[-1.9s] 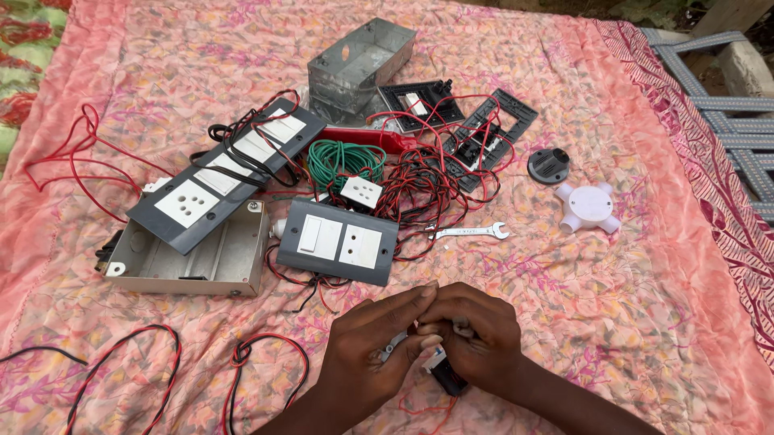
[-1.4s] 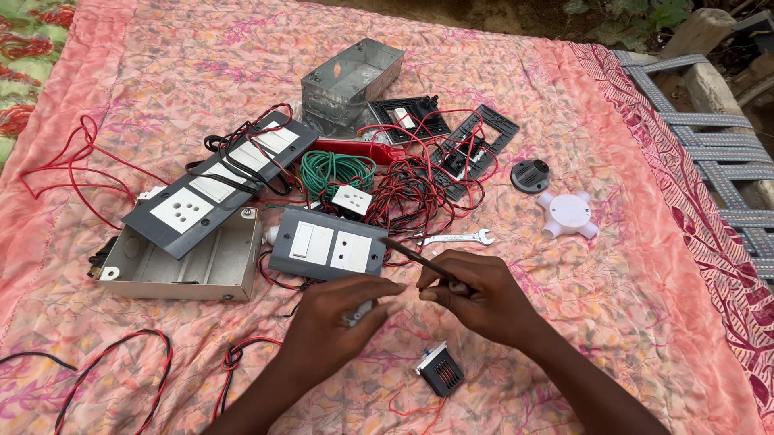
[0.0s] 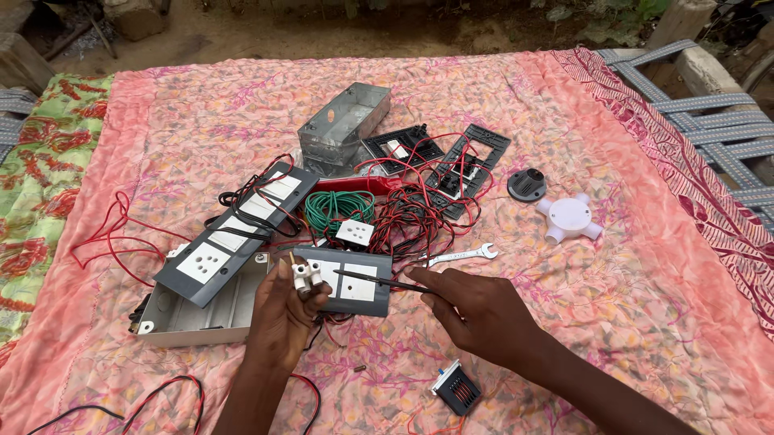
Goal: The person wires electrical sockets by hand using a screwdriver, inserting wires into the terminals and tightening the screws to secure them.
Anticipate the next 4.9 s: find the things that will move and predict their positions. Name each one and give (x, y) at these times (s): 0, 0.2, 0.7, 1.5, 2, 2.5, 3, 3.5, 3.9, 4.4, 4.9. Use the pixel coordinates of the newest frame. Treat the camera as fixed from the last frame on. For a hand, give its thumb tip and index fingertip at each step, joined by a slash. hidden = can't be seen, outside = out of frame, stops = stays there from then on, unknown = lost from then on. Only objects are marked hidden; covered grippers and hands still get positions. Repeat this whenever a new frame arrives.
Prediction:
screwdriver with translucent purple handle: (411, 288) (404, 281) (404, 285) (400, 293) (406, 308) (398, 312) (418, 355) (408, 348) (403, 330) (399, 322) (402, 361)
small white plug insert: (305, 277) (318, 275) (307, 272) (322, 283) (320, 282) (326, 284) (312, 304) (291, 304) (296, 299) (292, 295) (285, 320)
left hand: (282, 264)/(305, 264) (298, 273)/(309, 272) (300, 284)/(302, 256) (301, 273)/(333, 264) (320, 287)/(327, 259) (330, 287)/(338, 270) (314, 290)/(323, 282) (293, 304)/(293, 298) (277, 287)/(293, 285) (264, 273)/(283, 279) (230, 306)/(288, 300)
right hand: (430, 302)/(416, 276) (432, 302)/(408, 278) (441, 307)/(415, 284) (436, 312)/(407, 294) (435, 330)/(405, 302) (427, 341)/(394, 298) (430, 373)/(381, 329) (427, 359)/(387, 316) (420, 343)/(396, 297) (401, 349)/(392, 310) (415, 385)/(389, 374)

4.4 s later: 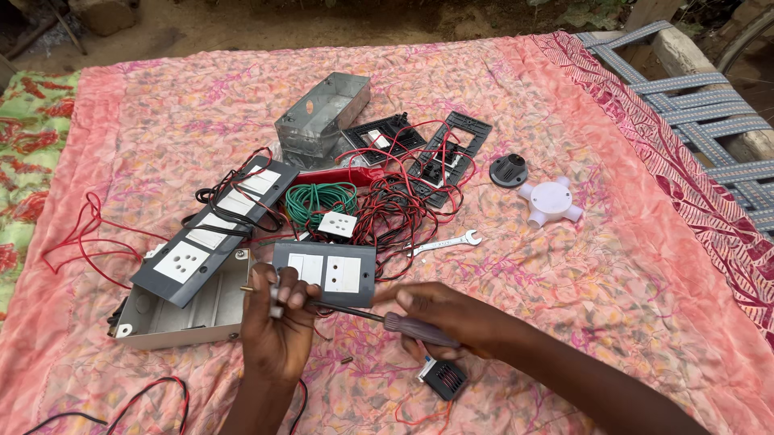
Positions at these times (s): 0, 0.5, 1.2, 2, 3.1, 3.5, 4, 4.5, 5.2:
screwdriver with translucent purple handle: (382, 319) (388, 358) (393, 300) (392, 320) (391, 316) (399, 305) (391, 307) (394, 321) (388, 300)
small white plug insert: (277, 298) (270, 323) (280, 313) (273, 323) (286, 324) (306, 327) (288, 313) (291, 309) (283, 300)
left hand: (248, 278)/(268, 283) (213, 312)/(272, 303) (256, 348)/(282, 312) (249, 370)/(280, 308) (331, 316)/(296, 310) (356, 318)/(322, 318) (322, 301)/(295, 302) (323, 299)/(299, 297) (293, 293)/(290, 290)
right hand: (385, 346)/(376, 308) (401, 380)/(375, 371) (396, 328)/(404, 304) (405, 339)/(397, 315) (410, 308)/(386, 312) (416, 323)/(412, 306) (411, 324)/(405, 317) (409, 312)/(408, 330) (401, 307)/(402, 284)

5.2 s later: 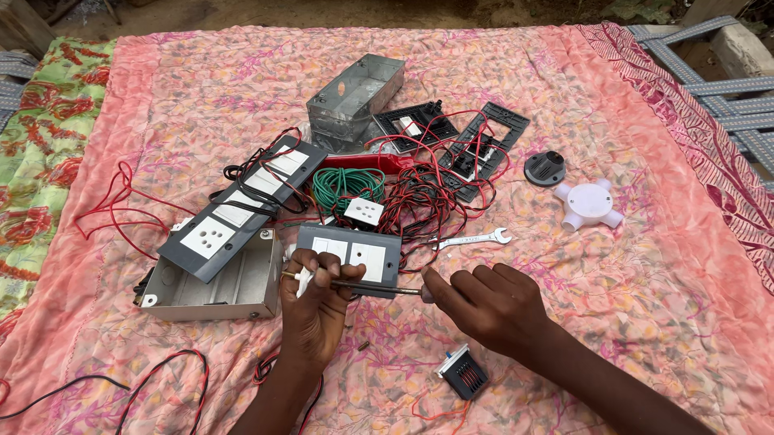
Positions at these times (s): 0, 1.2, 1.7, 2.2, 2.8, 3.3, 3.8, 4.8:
screwdriver with translucent purple handle: (414, 291) (404, 320) (409, 300) (404, 299) (406, 309) (404, 311) (412, 297) (406, 289)
left hand: (316, 274)/(312, 271) (270, 271)/(315, 281) (258, 266)/(292, 256) (265, 260)/(285, 263) (266, 262)/(284, 265) (271, 265)/(291, 268) (274, 265)/(294, 267) (277, 265)/(292, 267)
right hand: (428, 300)/(429, 276) (414, 335)/(405, 323) (429, 296)/(418, 325) (430, 301)/(413, 298) (424, 312)/(409, 309) (422, 325)/(408, 298) (424, 314)/(414, 291) (429, 311)/(413, 286)

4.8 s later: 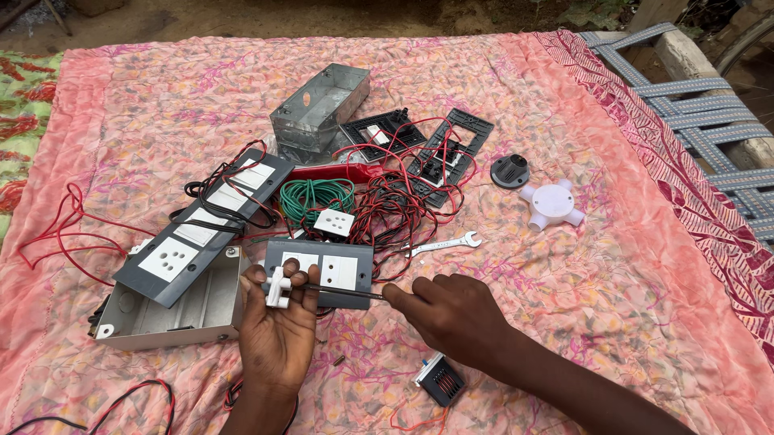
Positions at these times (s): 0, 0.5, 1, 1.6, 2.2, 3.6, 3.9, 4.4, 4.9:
screwdriver with translucent purple handle: (380, 296) (379, 300) (380, 299) (382, 301) (382, 322) (381, 320) (376, 321) (387, 327) (382, 324)
small white plug insert: (278, 288) (276, 285) (278, 285) (277, 283) (275, 292) (285, 298) (293, 301) (288, 305) (291, 298)
left hand: (244, 281)/(260, 282) (242, 275)/(261, 276) (244, 275)/(264, 273) (241, 276)/(257, 268) (244, 280)/(256, 279) (248, 280)/(270, 273) (265, 279)/(280, 277) (264, 279)/(285, 281) (261, 277)/(283, 274)
right hand: (403, 317)/(386, 292) (404, 314)/(384, 294) (406, 306)/(391, 288) (393, 311)/(401, 313) (396, 317)/(396, 340) (384, 355)/(387, 320) (385, 334)/(384, 351) (386, 345)/(389, 356) (384, 332)/(386, 349)

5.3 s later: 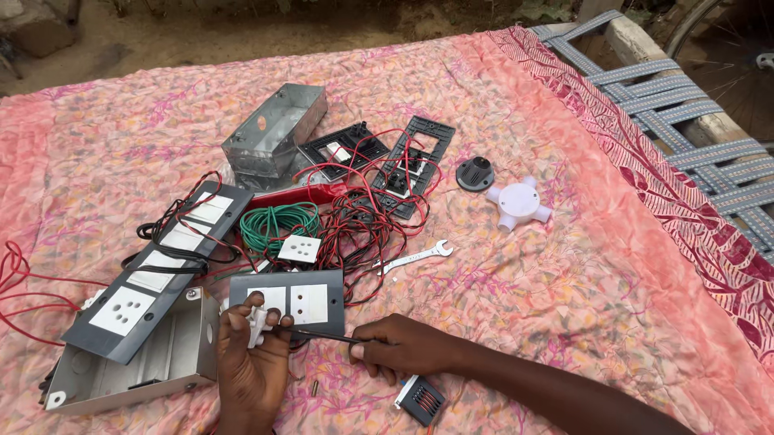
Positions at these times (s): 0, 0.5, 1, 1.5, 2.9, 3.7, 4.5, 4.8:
left hand: (228, 318)/(244, 311) (230, 321)/(251, 331) (238, 327)/(260, 332) (242, 336)/(271, 340) (258, 314)/(258, 303) (260, 315)/(261, 309) (260, 314)/(258, 311) (243, 310)/(247, 297)

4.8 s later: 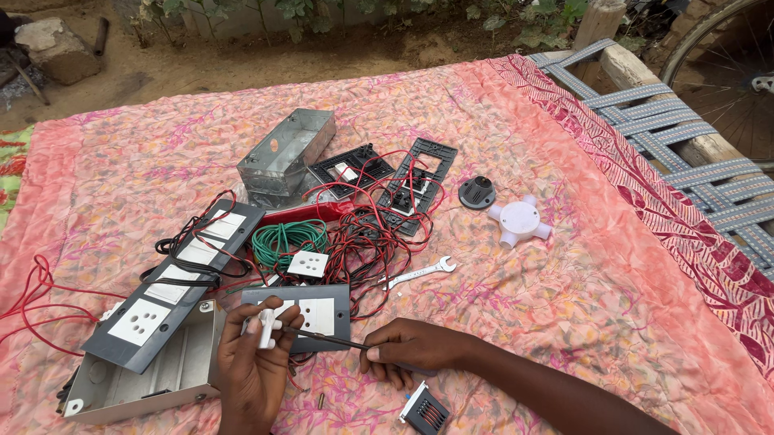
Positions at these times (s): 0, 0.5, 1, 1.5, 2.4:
screwdriver with translucent purple handle: (363, 347) (363, 345) (371, 316) (390, 282) (379, 302)
small white plug insert: (267, 327) (272, 325) (296, 336) (352, 393) (352, 393)
left hand: (253, 323)/(257, 311) (231, 317)/(275, 305) (258, 335)/(297, 332) (318, 330)/(317, 327) (335, 356)/(341, 341)
right hand: (370, 352)/(368, 373) (367, 352)/(369, 375) (358, 354)/(371, 351) (380, 311)/(382, 312) (372, 335)/(371, 319)

